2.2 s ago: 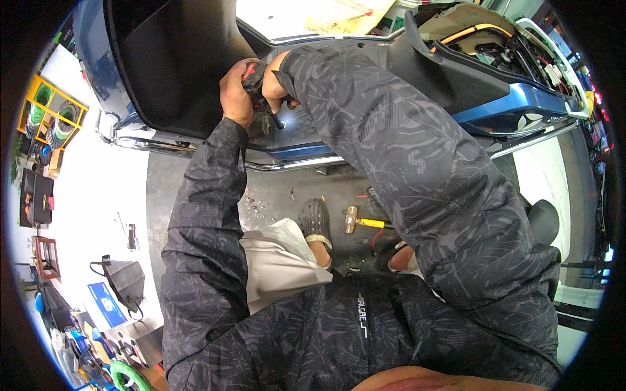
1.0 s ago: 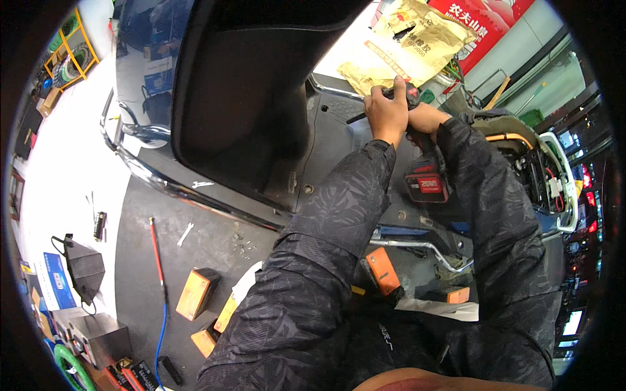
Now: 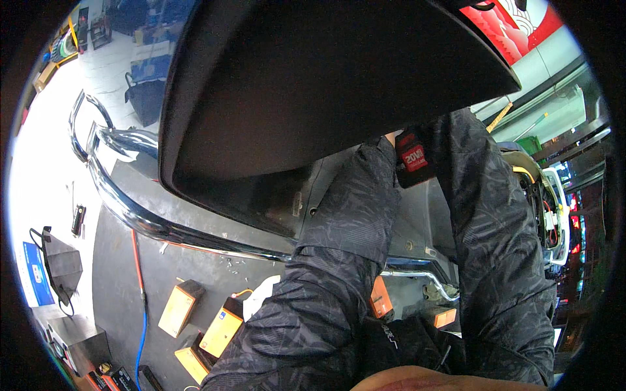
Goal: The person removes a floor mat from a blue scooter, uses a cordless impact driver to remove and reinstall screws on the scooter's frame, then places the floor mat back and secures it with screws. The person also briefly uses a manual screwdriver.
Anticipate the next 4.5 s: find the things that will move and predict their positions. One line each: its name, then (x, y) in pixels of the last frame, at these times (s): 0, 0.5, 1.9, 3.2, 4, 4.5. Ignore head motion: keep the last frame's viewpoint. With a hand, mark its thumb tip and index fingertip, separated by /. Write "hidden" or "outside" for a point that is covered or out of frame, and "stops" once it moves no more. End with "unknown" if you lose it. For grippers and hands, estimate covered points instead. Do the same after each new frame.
cordless impact driver: (413, 156) (417, 155) (464, 162) (463, 160) (496, 257) (456, 375)
left hand: (363, 77)/(351, 86) (369, 78)/(360, 89) (448, 122)/(432, 127) (443, 118)/(444, 121) (545, 255)/(536, 210) unknown
right hand: (365, 96)/(367, 103) (365, 98)/(368, 106) (443, 131)/(444, 140) (445, 129)/(448, 138) (509, 267)/(520, 251) outside/(528, 371)

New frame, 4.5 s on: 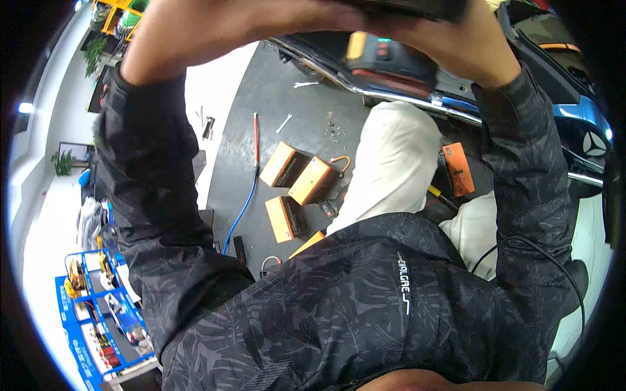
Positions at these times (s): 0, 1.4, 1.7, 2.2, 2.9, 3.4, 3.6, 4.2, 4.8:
cordless impact driver: (393, 49) (284, 125) (282, 114) stops
blue-handled screwdriver: hidden hidden hidden (507, 265) (493, 260) (491, 283) (526, 296) (459, 186) (433, 142)
left hand: (345, 41)/outside (273, 132)/(258, 128) (258, 91)/(253, 100) (347, 85)/(348, 68) (319, 83)/(316, 67) (375, 90)/(362, 80) (440, 129)/(436, 115) (493, 177)/(484, 160) (461, 120)/(461, 126)
right hand: (371, 33)/outside (404, 208)/(408, 205) (426, 178)/(433, 173) (530, 245)/(531, 245) (481, 249)/(476, 258) (497, 276)/(496, 272) (529, 298)/(530, 293) (473, 193)/(455, 212) (425, 162)/(420, 177)

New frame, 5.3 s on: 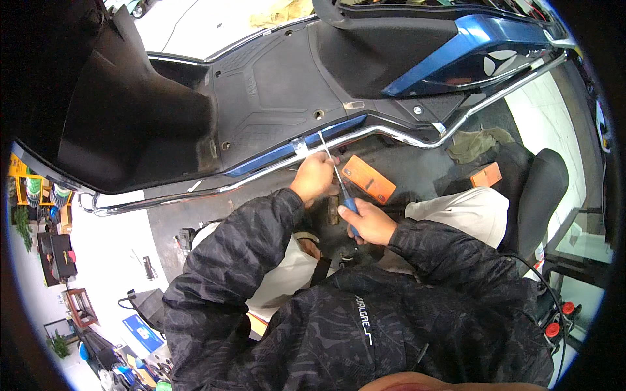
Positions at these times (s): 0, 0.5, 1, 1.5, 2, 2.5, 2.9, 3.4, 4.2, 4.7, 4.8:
blue-handled screwdriver: (342, 188) (343, 178) (345, 176) (347, 174) (348, 159) (345, 158) (351, 152) (364, 144) (375, 144) (368, 149) (366, 148)
left hand: (331, 159)/(336, 166) (333, 156)/(332, 161) (339, 151)/(337, 162) (349, 156)/(342, 170) (345, 145)/(339, 158) (347, 144)/(336, 153) (364, 111)/(349, 99) (367, 80)/(355, 70) (371, 79)/(354, 71) (360, 68)/(343, 74) (358, 67)/(338, 74)
right hand: (340, 210)/(349, 220) (341, 202)/(352, 208) (340, 200)/(348, 207) (343, 193)/(351, 193) (344, 176)/(350, 178) (343, 171)/(351, 170) (347, 167)/(351, 169) (360, 156)/(368, 161) (371, 153)/(376, 158) (363, 161)/(370, 162) (361, 160)/(369, 161)

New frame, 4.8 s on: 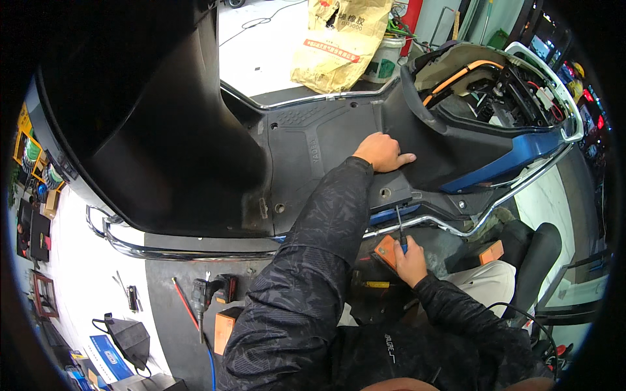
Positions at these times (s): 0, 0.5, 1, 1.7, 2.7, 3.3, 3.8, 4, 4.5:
blue-handled screwdriver: (401, 233) (407, 236) (459, 168) hidden hidden hidden (379, 100) (378, 110) (385, 128)
black scooter floor panel: (321, 147) (321, 147) (321, 147) (321, 147) (321, 147) (321, 147) (321, 147) (321, 147) (315, 159)
left hand: (413, 159)/(390, 161) (418, 161)/(393, 158) (422, 157)/(400, 150) (421, 153)/(406, 144) (423, 144)/(414, 133) (423, 147)/(412, 141) (420, 184)/(414, 160) (411, 206)/(412, 179) (361, 220)/(353, 182)
right hand: (396, 244)/(401, 245) (402, 246)/(404, 249) (467, 199)/(469, 185) (394, 96)/(399, 93) (378, 97)/(388, 99) (380, 88)/(393, 93) (378, 110)/(385, 119) (370, 127)/(370, 135) (372, 146)/(365, 149)

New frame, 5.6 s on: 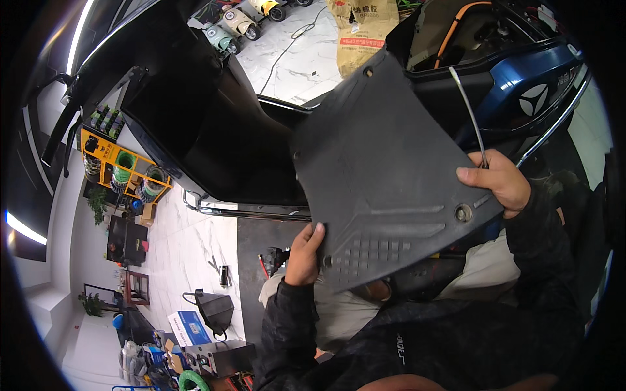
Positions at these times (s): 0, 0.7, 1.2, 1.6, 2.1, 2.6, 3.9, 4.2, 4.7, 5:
blue-handled screwdriver: (477, 137) (411, 227) (394, 240) (414, 252) (441, 266) hidden (419, 261) hidden hidden hidden
black scooter floor panel: (386, 171) (334, 270) (254, 301) (207, 291) (247, 266) (254, 311) hidden hidden (239, 323) (239, 323)
left hand: (319, 225)/(333, 221) (262, 306)/(276, 298) (202, 348)/(211, 342) (203, 325)/(207, 323) (240, 293)/(244, 291) (263, 319)/(261, 321) (251, 228)/(255, 208) (326, 203)/(327, 195) (336, 201)/(339, 196) (255, 255)/(249, 256)
right hand: (460, 170)/(456, 179) (425, 241)/(434, 235) (405, 235)/(413, 246) (414, 242)/(423, 246) (449, 268)/(453, 270) (449, 271)/(454, 268) (427, 274)/(433, 271) (431, 260)/(433, 256) (436, 264)/(440, 250) (441, 268)/(447, 257)

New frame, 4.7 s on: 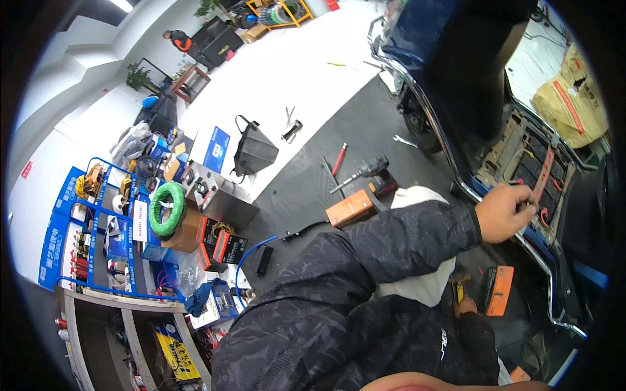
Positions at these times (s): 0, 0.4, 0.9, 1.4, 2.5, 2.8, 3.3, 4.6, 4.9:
cordless impact driver: (376, 174) (376, 174) (369, 165) (364, 162) (568, 231) (564, 218) (556, 186) (557, 233) (558, 234)
left hand: (532, 211)/(532, 208) (378, 150)/(368, 143) (367, 175)/(349, 157) (363, 164)/(344, 152) (577, 198)/(576, 208) (568, 179)/(573, 200) (569, 139)/(575, 167) (562, 141)/(568, 156) (562, 143)/(569, 158)
right hand: (455, 303)/(465, 298) (456, 311)/(465, 308) (431, 308)/(440, 312) (508, 300)/(514, 293) (560, 244)/(567, 243) (556, 236)/(567, 240) (551, 214)/(564, 210) (552, 195)/(556, 217) (553, 197)/(558, 224)

